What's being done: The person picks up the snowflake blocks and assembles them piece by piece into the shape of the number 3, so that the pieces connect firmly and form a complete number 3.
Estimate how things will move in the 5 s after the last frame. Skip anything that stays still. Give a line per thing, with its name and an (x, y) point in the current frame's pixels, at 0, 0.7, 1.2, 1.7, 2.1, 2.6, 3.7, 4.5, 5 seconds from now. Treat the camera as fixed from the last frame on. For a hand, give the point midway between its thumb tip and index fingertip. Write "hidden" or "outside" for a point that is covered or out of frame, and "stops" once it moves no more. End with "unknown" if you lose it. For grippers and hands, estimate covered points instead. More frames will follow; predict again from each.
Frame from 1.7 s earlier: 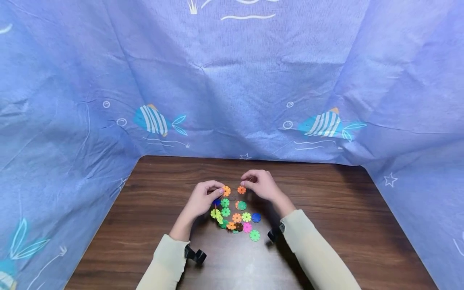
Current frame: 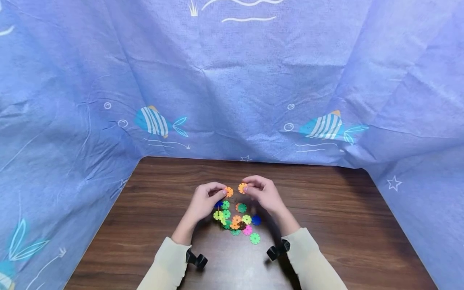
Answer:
orange snowflake block: (243, 188) (240, 192) (237, 193) (235, 195) (227, 188) (227, 192) (231, 193) (234, 194) (238, 194)
dark green snowflake block: (242, 208) (242, 208) (242, 208) (242, 208) (242, 208) (242, 208) (241, 193) stops
left hand: (227, 191) (229, 191) (228, 192) (229, 193) (218, 188) (217, 191) (222, 192) (226, 194) (230, 191)
right hand: (243, 187) (240, 192) (238, 193) (236, 195) (241, 192) (240, 208) (244, 193) stops

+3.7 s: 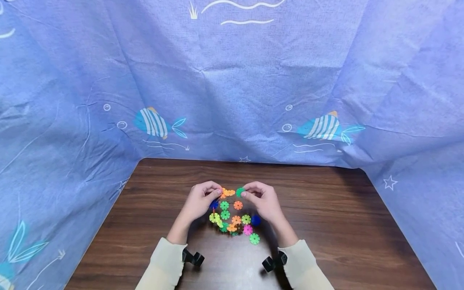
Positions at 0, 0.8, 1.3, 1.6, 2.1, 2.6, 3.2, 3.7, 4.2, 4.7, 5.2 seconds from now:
multicolored snowflake block assembly: (215, 217) (217, 218) (219, 215) (218, 210) (204, 196) (206, 200) (210, 202) (214, 204) (220, 207) stops
orange snowflake block: (231, 193) (233, 194) (237, 194) (238, 190) (225, 191) (226, 198) (230, 203) (234, 207) (239, 210) (238, 215) (237, 214)
dark green snowflake block: (241, 193) (241, 193) (243, 192) (245, 192) (231, 195) (231, 202) (235, 208) (239, 213) (245, 217) (241, 222) (239, 222)
orange snowflake block: (238, 205) (238, 205) (238, 205) (238, 205) (238, 205) (237, 207) (241, 200) (241, 190) (239, 193) (238, 197) (238, 198)
left hand: (222, 192) (226, 194) (229, 191) (228, 190) (215, 188) (217, 194) (222, 198) (227, 201) (231, 203) (233, 206) (236, 206)
right hand: (243, 193) (242, 194) (245, 193) (246, 193) (244, 197) (236, 204) (241, 200) (242, 190) (241, 191) (238, 197) (238, 199)

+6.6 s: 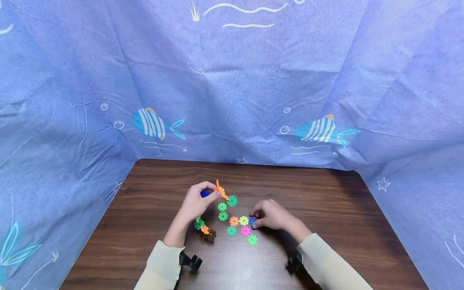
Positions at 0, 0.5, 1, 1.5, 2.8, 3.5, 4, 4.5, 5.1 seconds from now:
multicolored snowflake block assembly: (206, 201) (209, 201) (214, 204) (216, 207) (212, 206) (206, 201) (207, 202) (212, 203) (211, 205)
orange snowflake block: (225, 197) (229, 200) (233, 205) (233, 210) (226, 204) (221, 193) (223, 195) (227, 198) (226, 202)
dark green snowflake block: (232, 201) (235, 204) (238, 205) (238, 212) (233, 206) (228, 195) (230, 198) (235, 199) (234, 205)
orange snowflake block: (218, 184) (221, 189) (229, 195) (232, 201) (221, 196) (211, 187) (213, 190) (216, 191) (216, 192)
blue snowflake block: (253, 222) (247, 200) (240, 184) (235, 193) (223, 187) (209, 179) (210, 182) (213, 184) (215, 184)
yellow snowflake block: (244, 221) (244, 221) (244, 221) (244, 221) (244, 221) (244, 220) (246, 208) (239, 186) (222, 178)
left hand: (218, 194) (221, 197) (227, 200) (228, 205) (221, 190) (207, 183) (208, 182) (212, 185) (214, 184)
right hand: (251, 222) (247, 202) (242, 185) (237, 192) (240, 193) (242, 222) (244, 209) (240, 185) (223, 177)

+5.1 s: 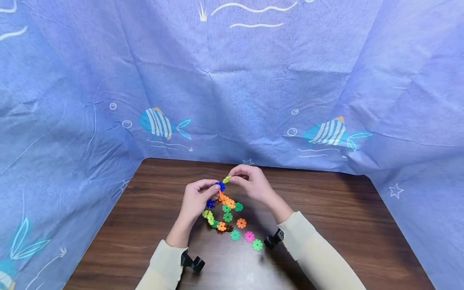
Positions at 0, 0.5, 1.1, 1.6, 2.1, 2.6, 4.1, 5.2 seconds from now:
multicolored snowflake block assembly: (215, 207) (212, 210) (203, 207) (200, 205) (203, 205) (207, 206) (210, 213) (206, 217)
orange snowflake block: (231, 204) (227, 208) (218, 199) (215, 199) (218, 201) (222, 203) (224, 212) (220, 208)
dark green snowflake block: (239, 207) (235, 212) (226, 201) (223, 200) (226, 204) (230, 207) (230, 217) (228, 209)
orange snowflake block: (221, 194) (218, 197) (208, 193) (204, 191) (208, 193) (213, 195) (215, 202) (208, 203)
blue snowflake block: (220, 186) (218, 188) (206, 185) (203, 183) (207, 185) (213, 188) (215, 194) (203, 196)
yellow snowflake block: (227, 180) (220, 184) (209, 178) (205, 177) (209, 180) (216, 182) (218, 188) (204, 189)
brown snowflake block: hidden hidden (236, 203) (235, 203) (237, 201) (236, 176) (223, 180) (206, 182)
left hand: (219, 185) (216, 187) (204, 185) (200, 183) (204, 184) (210, 186) (217, 185) (204, 182)
right hand: (229, 179) (221, 182) (229, 182) (233, 202) (238, 200) (235, 175) (223, 179) (241, 223)

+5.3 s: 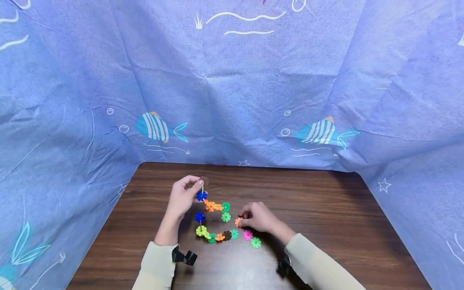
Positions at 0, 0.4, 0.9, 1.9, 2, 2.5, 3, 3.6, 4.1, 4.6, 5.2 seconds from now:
multicolored snowflake block assembly: (204, 216) (204, 216) (206, 217) (208, 217) (208, 217) (209, 219) (201, 223) (202, 224) stops
orange snowflake block: (218, 207) (218, 207) (220, 209) (222, 210) (222, 210) (224, 212) (216, 217) (218, 220) stops
dark green snowflake block: (226, 207) (226, 207) (228, 209) (230, 210) (230, 210) (232, 213) (225, 219) (226, 222) stops
orange snowflake block: (206, 202) (207, 202) (209, 204) (211, 204) (211, 204) (212, 206) (205, 209) (207, 211) stops
blue snowflake block: (202, 196) (203, 195) (204, 197) (207, 198) (207, 198) (208, 199) (201, 202) (204, 203) (205, 203) stops
yellow snowflake block: (202, 188) (204, 190) (206, 190) (209, 191) (208, 191) (209, 193) (202, 195) (205, 196) (207, 195) stops
brown snowflake block: (204, 181) (204, 182) (207, 184) (211, 185) (211, 185) (212, 186) (205, 187) (209, 189) (210, 188) (211, 189) (213, 191)
orange snowflake block: (239, 222) (242, 219) (235, 185) (219, 181) (218, 182) (218, 181) (211, 184) (215, 186) (216, 186) stops
light green snowflake block: (224, 208) (224, 208) (224, 208) (224, 208) (224, 208) (224, 208) (224, 208) (225, 208) (230, 196) (226, 182) (225, 184)
left hand: (202, 183) (203, 183) (206, 184) (210, 185) (210, 184) (210, 185) (203, 186) (207, 188) (208, 188) (208, 187) (211, 189)
right hand: (239, 223) (243, 220) (233, 187) (218, 180) (218, 181) (221, 181) (229, 202) (224, 209) (230, 197) (227, 181) (226, 182)

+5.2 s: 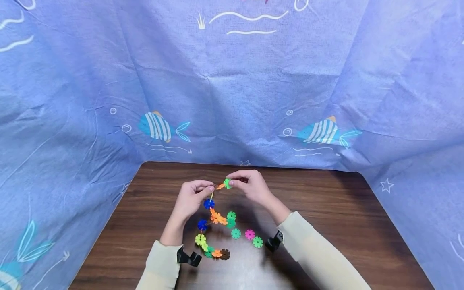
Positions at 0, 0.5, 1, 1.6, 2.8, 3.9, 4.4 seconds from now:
multicolored snowflake block assembly: (207, 225) (212, 227) (213, 236) (211, 236) (215, 235) (215, 235) (213, 232)
orange snowflake block: (223, 221) (227, 220) (228, 230) (225, 230) (230, 230) (230, 229) (227, 227)
dark green snowflake block: (231, 223) (235, 223) (236, 231) (234, 231) (239, 231) (238, 230) (236, 227)
orange snowflake block: (212, 212) (216, 213) (215, 223) (213, 224) (218, 224) (216, 223) (213, 220)
blue snowflake block: (210, 204) (212, 207) (210, 217) (208, 217) (213, 217) (211, 216) (208, 214)
yellow snowflake block: (212, 197) (214, 200) (211, 208) (208, 209) (214, 208) (211, 209) (208, 206)
brown snowflake block: (215, 190) (218, 192) (213, 201) (211, 201) (215, 200) (214, 202) (210, 199)
orange snowflake block: (221, 186) (224, 189) (217, 197) (215, 197) (219, 195) (218, 198) (214, 195)
light green snowflake block: (228, 184) (229, 186) (222, 190) (220, 191) (225, 189) (224, 191) (220, 188)
light green snowflake block: (231, 216) (231, 216) (231, 216) (230, 215) (234, 188) (233, 191) (228, 188)
right hand: (228, 181) (228, 183) (225, 188) (231, 215) (237, 191) (246, 201) (249, 231)

